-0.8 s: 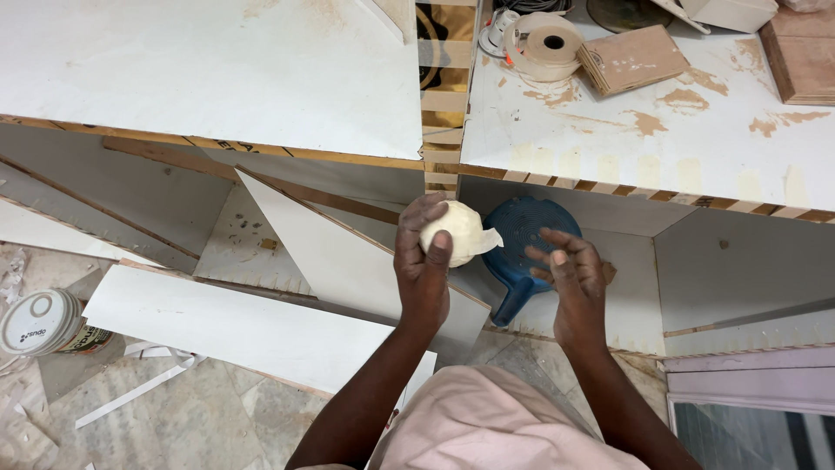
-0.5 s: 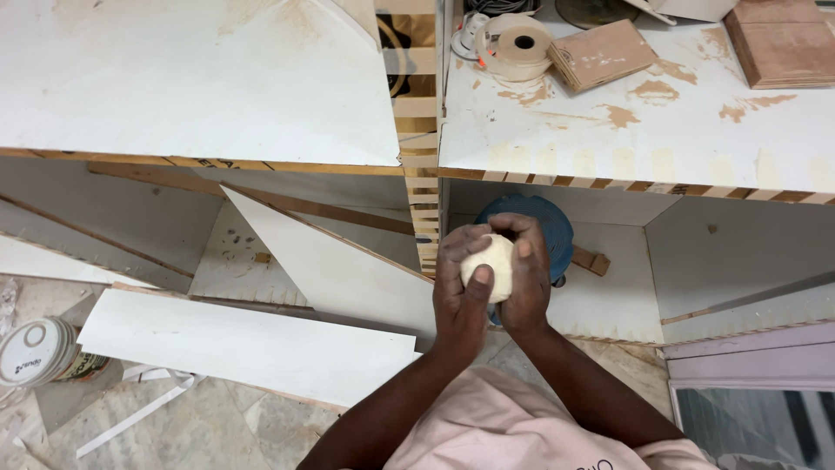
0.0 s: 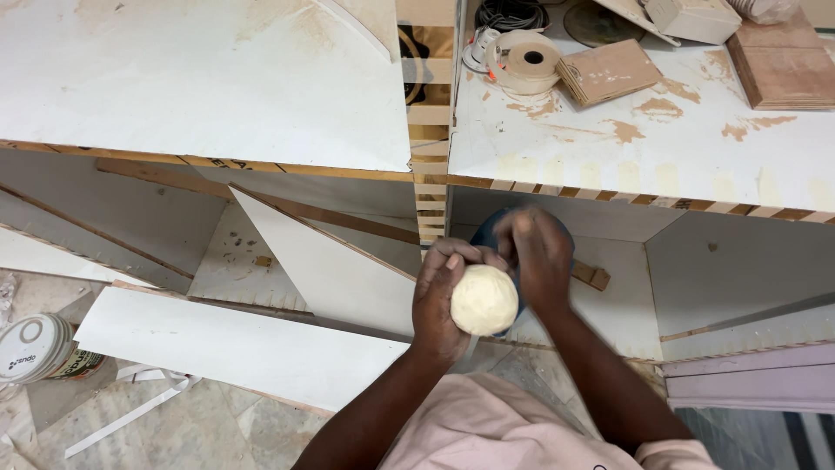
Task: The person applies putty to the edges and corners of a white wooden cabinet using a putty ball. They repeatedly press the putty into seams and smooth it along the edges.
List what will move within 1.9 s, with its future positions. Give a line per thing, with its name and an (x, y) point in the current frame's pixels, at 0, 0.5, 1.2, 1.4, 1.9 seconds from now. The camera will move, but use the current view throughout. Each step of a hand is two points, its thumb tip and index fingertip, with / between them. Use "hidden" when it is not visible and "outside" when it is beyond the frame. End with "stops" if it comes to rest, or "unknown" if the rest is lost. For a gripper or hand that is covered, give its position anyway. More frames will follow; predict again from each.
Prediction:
cream-white putty ball: (484, 300) (479, 287) (473, 288) (473, 288) (434, 266)
left hand: (455, 258)/(473, 257) (453, 268)/(468, 254) (437, 266)/(463, 251) (436, 268)/(469, 250) (457, 278)/(429, 236)
right hand: (520, 220)/(503, 230) (522, 152)/(529, 144) (516, 160)/(542, 124) (502, 182)/(516, 155) (503, 197)/(509, 190)

